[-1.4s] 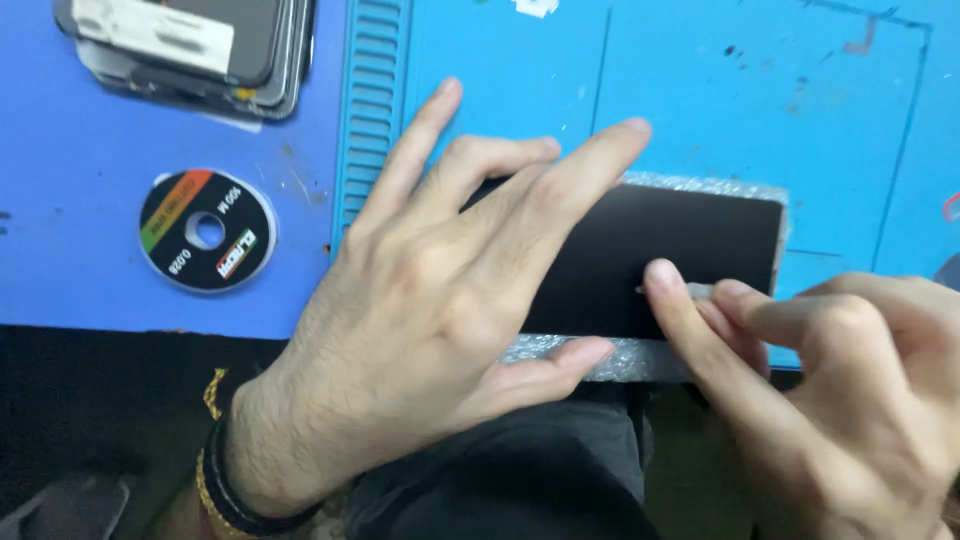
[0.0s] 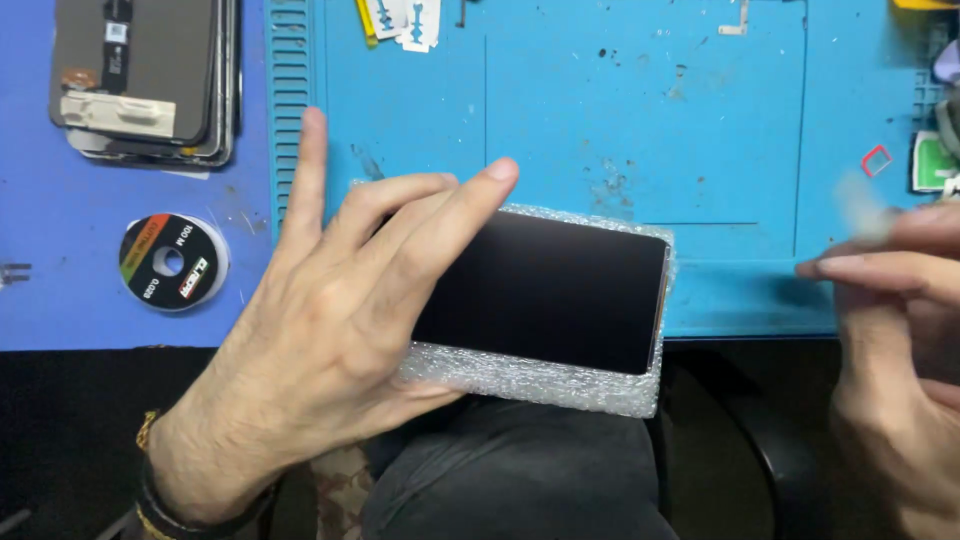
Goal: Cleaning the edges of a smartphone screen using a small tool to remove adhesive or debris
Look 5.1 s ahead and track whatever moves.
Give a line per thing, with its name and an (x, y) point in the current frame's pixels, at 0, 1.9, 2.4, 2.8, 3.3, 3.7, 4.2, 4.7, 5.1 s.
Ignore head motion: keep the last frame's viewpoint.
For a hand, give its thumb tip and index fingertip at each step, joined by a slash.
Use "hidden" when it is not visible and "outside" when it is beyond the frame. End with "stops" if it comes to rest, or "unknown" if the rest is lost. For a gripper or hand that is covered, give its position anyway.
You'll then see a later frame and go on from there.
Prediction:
black smartphone screen: (518, 285) (494, 288) (505, 288) (505, 291) (507, 290) (478, 295) (490, 291) (523, 293) (529, 288)
white foam padding sheet: (513, 303) (489, 297) (500, 297) (500, 300) (503, 300) (475, 306) (485, 307) (504, 306) (514, 297)
small translucent tape strip: (864, 210) hidden hidden (655, 230) (664, 242) (633, 233) (596, 221) (640, 283) (682, 278)
left hand: (486, 397)/(486, 180) (602, 338)/(596, 335) (589, 353)/(595, 337) (596, 355)/(593, 347) (606, 408)/(611, 362) (444, 429)/(445, 380) (462, 470)/(501, 413) (450, 356)/(434, 393) (505, 386)/(542, 355)

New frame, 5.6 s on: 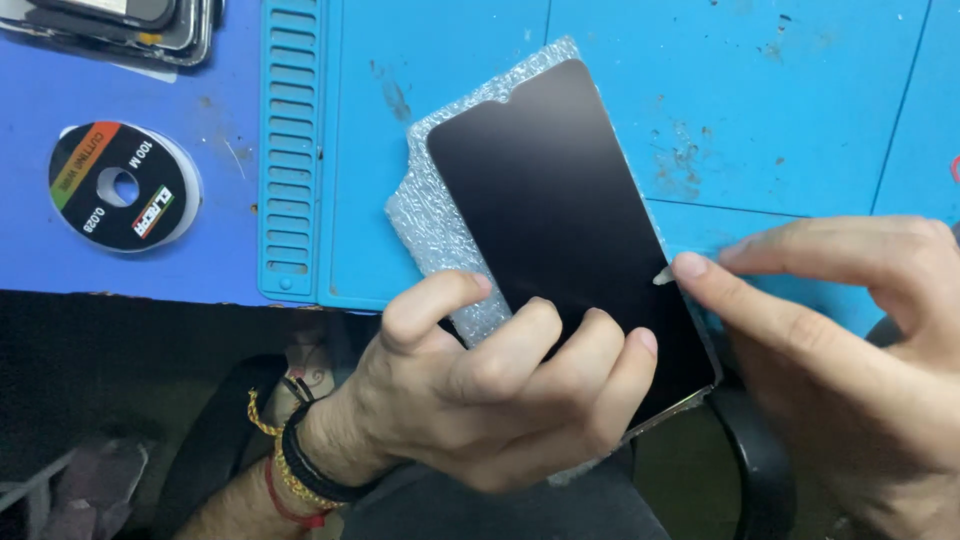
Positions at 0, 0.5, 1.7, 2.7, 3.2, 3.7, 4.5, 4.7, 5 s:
small translucent tape strip: (679, 270) (689, 255) (700, 285) (657, 231) (655, 234) (658, 233) (673, 258) (674, 260) (726, 221)
left hand: (619, 383)/(644, 345) (606, 372)/(628, 359) (595, 388)/(632, 362) (571, 334)/(601, 315) (564, 328)/(599, 322) (581, 325)/(624, 302) (576, 321)/(607, 314) (576, 327)/(605, 320) (576, 323)/(608, 300)
right hand: (728, 287)/(678, 260) (711, 258)/(656, 239) (763, 307)/(692, 284) (733, 241)/(652, 204) (746, 230)/(660, 219) (785, 281)/(686, 224) (733, 253)/(672, 225) (744, 278)/(673, 229) (775, 268)/(751, 201)

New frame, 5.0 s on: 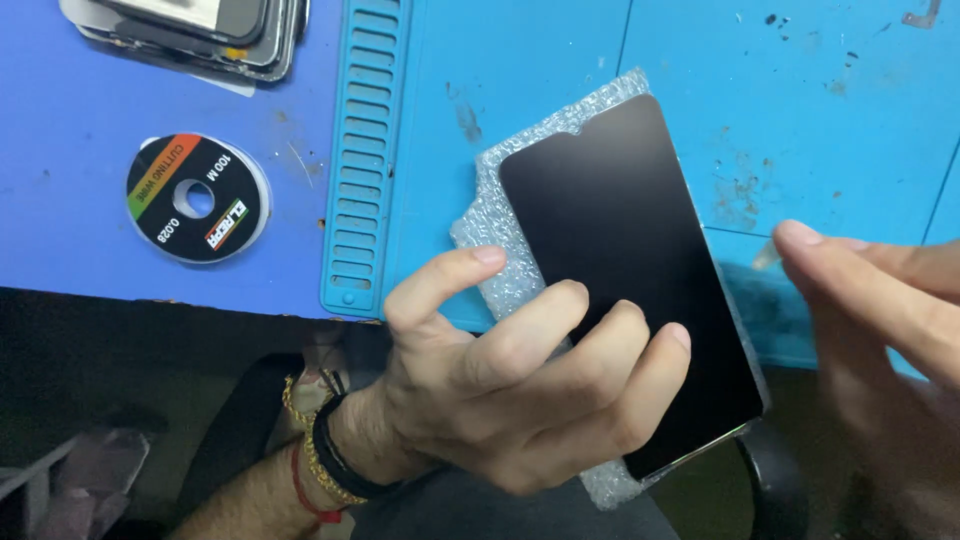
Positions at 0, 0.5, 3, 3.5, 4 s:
black smartphone screen: (630, 285) (623, 268) (621, 245) (632, 262) (630, 268)
white foam padding sheet: (610, 289) (608, 272) (607, 235) (618, 252) (616, 258)
small translucent tape strip: (770, 253) (695, 240) hidden (672, 136) (720, 173)
left hand: (644, 360)/(673, 336) (635, 305)/(659, 269) (646, 250)/(650, 213) (650, 266)/(659, 233) (647, 273)/(659, 243)
right hand: (817, 303)/(798, 237) (759, 255)/(727, 221) unknown

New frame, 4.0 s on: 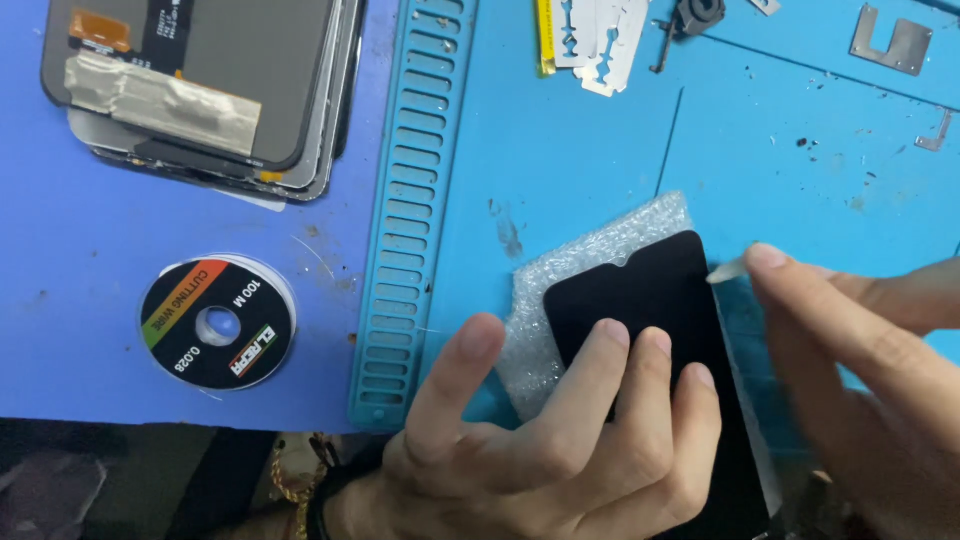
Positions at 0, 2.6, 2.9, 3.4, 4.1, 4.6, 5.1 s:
black smartphone screen: (663, 408) (660, 419) (666, 434) (654, 431) (657, 436) stops
white foam padding sheet: (648, 395) (644, 406) (649, 421) (637, 420) (640, 423) (643, 423) (646, 428)
small translucent tape strip: (730, 270) (755, 271) (703, 252) (664, 253) (725, 273) (687, 248) (677, 273)
left hand: (681, 417)/(691, 383) (702, 389)/(745, 382) (693, 404)/(739, 390) (681, 402)/(728, 385) (674, 386)/(736, 393) (682, 401)/(735, 387) (672, 389)/(719, 407)
right hand: (795, 290)/(779, 254) (807, 306)/(790, 262) (760, 266)/(730, 230) (717, 275)/(673, 217) (844, 319)/(746, 234) (747, 277)/(717, 246) (748, 353)/(695, 265)

